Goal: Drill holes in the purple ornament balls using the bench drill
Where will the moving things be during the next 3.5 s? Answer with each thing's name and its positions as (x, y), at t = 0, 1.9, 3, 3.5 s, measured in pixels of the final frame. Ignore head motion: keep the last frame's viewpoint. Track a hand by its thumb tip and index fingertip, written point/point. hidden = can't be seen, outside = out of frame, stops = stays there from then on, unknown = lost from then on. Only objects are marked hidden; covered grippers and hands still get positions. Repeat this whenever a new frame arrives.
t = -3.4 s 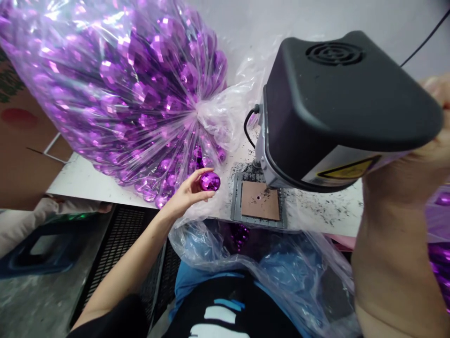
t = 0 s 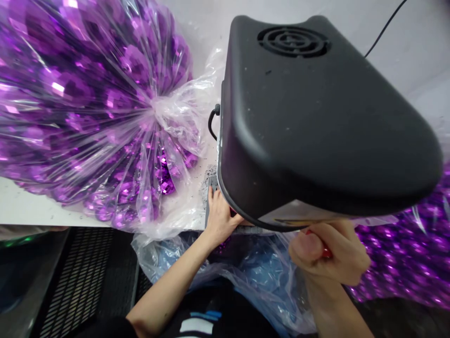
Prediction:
purple faceted ornament ball: hidden (164, 174) (226, 197) (229, 199)
left hand: (246, 208)/(240, 192) (168, 191)/(175, 180) (229, 200)/(226, 188) (235, 202)/(230, 191)

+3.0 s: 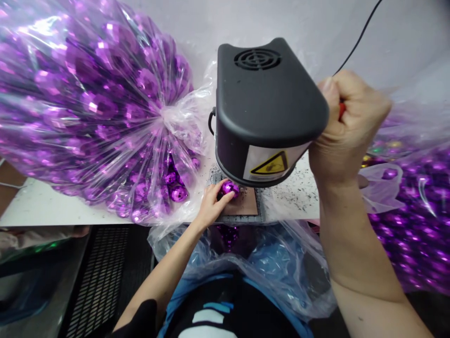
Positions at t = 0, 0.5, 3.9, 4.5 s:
purple faceted ornament ball: (229, 190) (232, 192) (240, 194) hidden
left hand: (232, 192)/(229, 182) (237, 194)/(233, 185) (246, 198)/(241, 189) (197, 210)/(196, 199)
right hand: (322, 69)/(322, 116) (322, 75)/(334, 119) (359, 99)/(316, 126) (333, 77)/(336, 125)

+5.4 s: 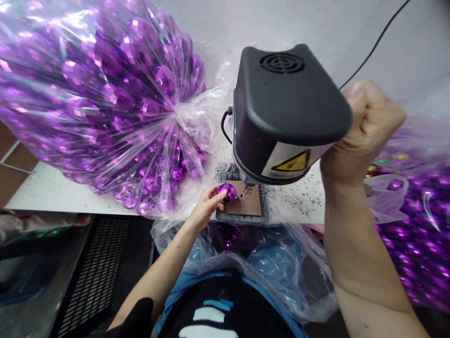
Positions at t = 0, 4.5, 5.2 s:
purple faceted ornament ball: hidden (187, 189) (232, 192)
left hand: (227, 190)/(229, 188) (196, 194)/(188, 179) (239, 197)/(234, 181)

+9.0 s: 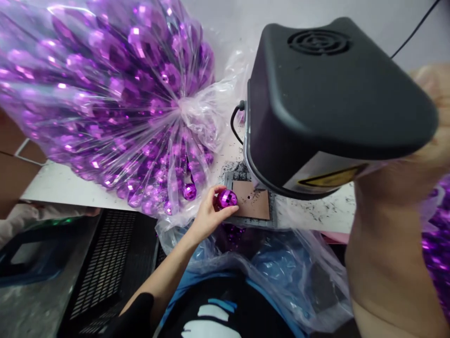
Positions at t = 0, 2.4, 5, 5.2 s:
purple faceted ornament ball: (226, 199) (252, 195) hidden hidden
purple faceted ornament ball: (189, 192) (189, 192) (186, 179) (214, 190)
left hand: (235, 205)/(227, 190) (261, 201)/(256, 188) (189, 183)/(188, 167) (202, 184)/(216, 177)

